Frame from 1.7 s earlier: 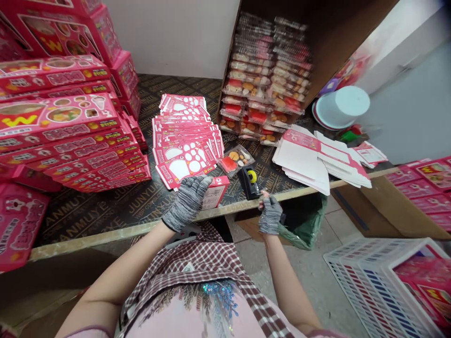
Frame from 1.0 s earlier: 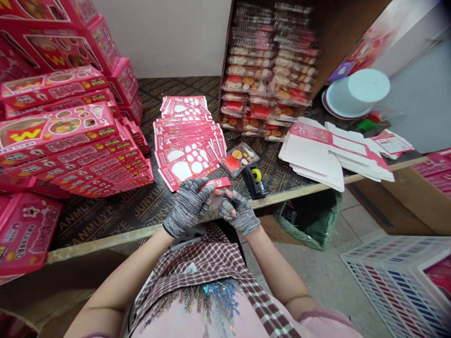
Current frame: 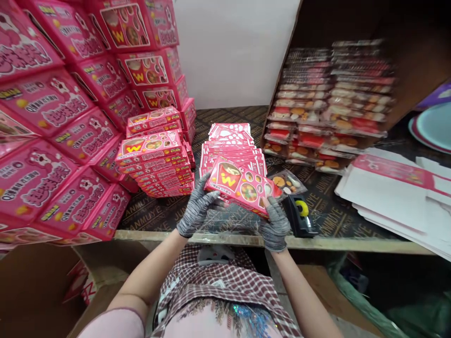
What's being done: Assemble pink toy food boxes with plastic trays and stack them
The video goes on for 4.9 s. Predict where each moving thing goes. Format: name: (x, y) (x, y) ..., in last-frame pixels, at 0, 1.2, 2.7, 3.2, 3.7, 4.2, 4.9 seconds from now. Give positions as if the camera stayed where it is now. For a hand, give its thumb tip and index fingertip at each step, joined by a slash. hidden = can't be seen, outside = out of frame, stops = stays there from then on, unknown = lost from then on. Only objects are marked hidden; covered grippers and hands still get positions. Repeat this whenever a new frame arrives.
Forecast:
pink toy food box: (242, 186) (149, 138) stops
pink toy food box: (230, 183) (230, 183) (222, 207) (212, 209) (207, 206) (207, 214) (230, 213)
clear plastic tray of toy food: (285, 184) (285, 184) (285, 184) (281, 183) (273, 209) (258, 256) (233, 186)
right hand: (261, 213)/(263, 199) (242, 226)/(240, 223) (258, 191)/(259, 178) (273, 197)/(262, 179) unknown

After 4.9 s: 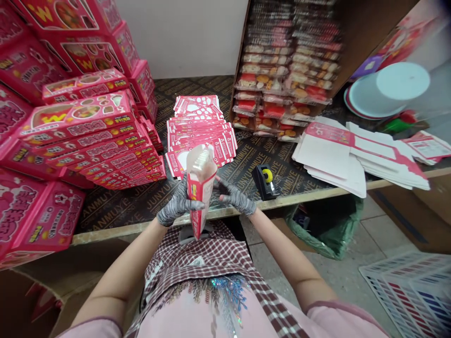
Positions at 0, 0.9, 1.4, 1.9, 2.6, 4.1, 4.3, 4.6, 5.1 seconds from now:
pink toy food box: (201, 192) (224, 172) (217, 183) (214, 186) (217, 187) (219, 187) stops
clear plastic tray of toy food: (202, 164) (229, 141) (217, 173) (214, 178) hidden hidden hidden hidden hidden
left hand: (211, 203)/(202, 168) (210, 192)/(209, 178) unknown
right hand: (220, 191)/(215, 171) (228, 177)/(232, 172) (228, 163)/(231, 160) (228, 172)/(228, 163) (229, 171)/(228, 174) (280, 193)/(279, 198) (274, 191)/(266, 192) (231, 186)/(218, 185) (229, 184)/(220, 184)

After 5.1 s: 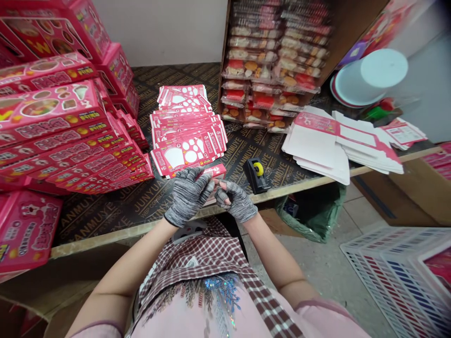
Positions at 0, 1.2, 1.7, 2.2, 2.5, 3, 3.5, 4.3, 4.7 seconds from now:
pink toy food box: (210, 184) (218, 173) (201, 185) (198, 183) (197, 189) (200, 188) (200, 190) (209, 187) (224, 188)
right hand: (220, 183)/(211, 184) (254, 155)/(232, 157) (204, 166)/(200, 158) (211, 161)/(209, 160) (216, 166)/(210, 169) (213, 173)/(213, 170) (209, 183)/(208, 181) (249, 172)/(243, 161) (265, 184)/(266, 184)

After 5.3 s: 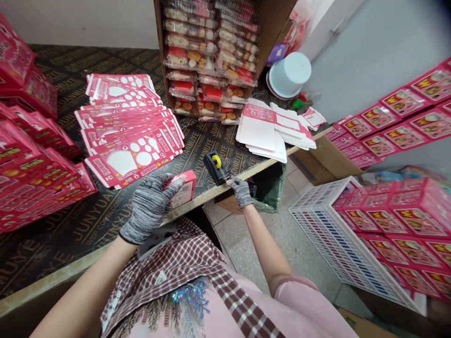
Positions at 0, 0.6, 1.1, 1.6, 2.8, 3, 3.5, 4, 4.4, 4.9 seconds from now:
pink toy food box: (180, 190) (185, 189) (183, 189) (183, 190) outside stops
pink toy food box: (130, 159) (130, 159) (130, 159) (130, 159) (130, 159) (132, 158) (148, 180) (150, 182) stops
left hand: (172, 188)/(180, 179) (166, 191)/(179, 176) (167, 193)/(180, 182) (178, 188)/(178, 183) outside (133, 160)/(119, 146) (147, 176)/(136, 163) (163, 190)/(152, 165) stops
right hand: (227, 180)/(228, 183) (231, 179)/(225, 180) (194, 183)/(185, 192) (197, 188)/(201, 185) (182, 197)/(181, 192) (182, 195)/(181, 191) (175, 172)/(177, 162) (172, 164)/(174, 146) (184, 126)/(191, 116) (214, 89)/(216, 89)

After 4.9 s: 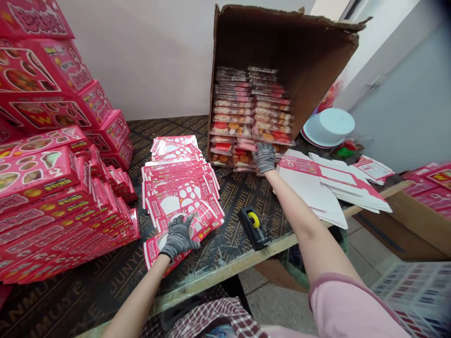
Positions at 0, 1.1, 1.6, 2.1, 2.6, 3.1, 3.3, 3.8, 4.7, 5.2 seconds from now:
pink toy food box: (183, 234) (152, 273) (143, 295) (187, 281) (211, 238) (212, 247) (204, 264) (199, 267) (198, 273) (219, 260)
clear plastic tray of toy food: (248, 144) (226, 304) (218, 279) (179, 236) (210, 200) (209, 225) (201, 245) (198, 252) hidden hidden
left hand: (198, 246)/(192, 215) (171, 292)/(170, 245) (172, 314)/(173, 268) unknown
right hand: (254, 150)/(255, 150) (222, 291)/(208, 262) (225, 277)/(208, 255) (209, 273)/(197, 246) (219, 248)/(219, 239) (226, 220)/(221, 217) (218, 237)/(218, 221) (215, 241)/(209, 220) (211, 261)/(207, 254) (268, 237)/(269, 236)

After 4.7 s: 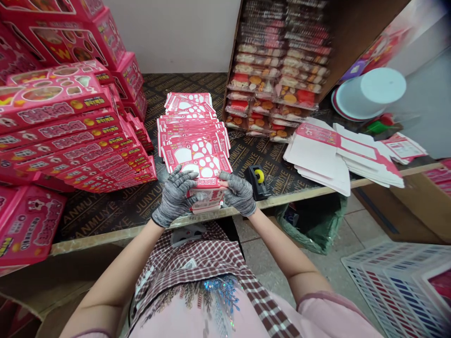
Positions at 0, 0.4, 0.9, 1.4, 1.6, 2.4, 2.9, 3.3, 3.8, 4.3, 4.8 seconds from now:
pink toy food box: (206, 195) (224, 191) (227, 191) (228, 192) (227, 193) (224, 194) (221, 194) (218, 195) (215, 196) (215, 196) (221, 194)
left hand: (204, 196)/(199, 188) (217, 186)/(224, 180) (221, 188)/(226, 183) (220, 188)/(228, 182) (219, 189)/(227, 181) (221, 186)/(221, 180) unknown
right hand: (218, 189)/(215, 185) (268, 188)/(270, 187) (270, 191)/(270, 193) unknown

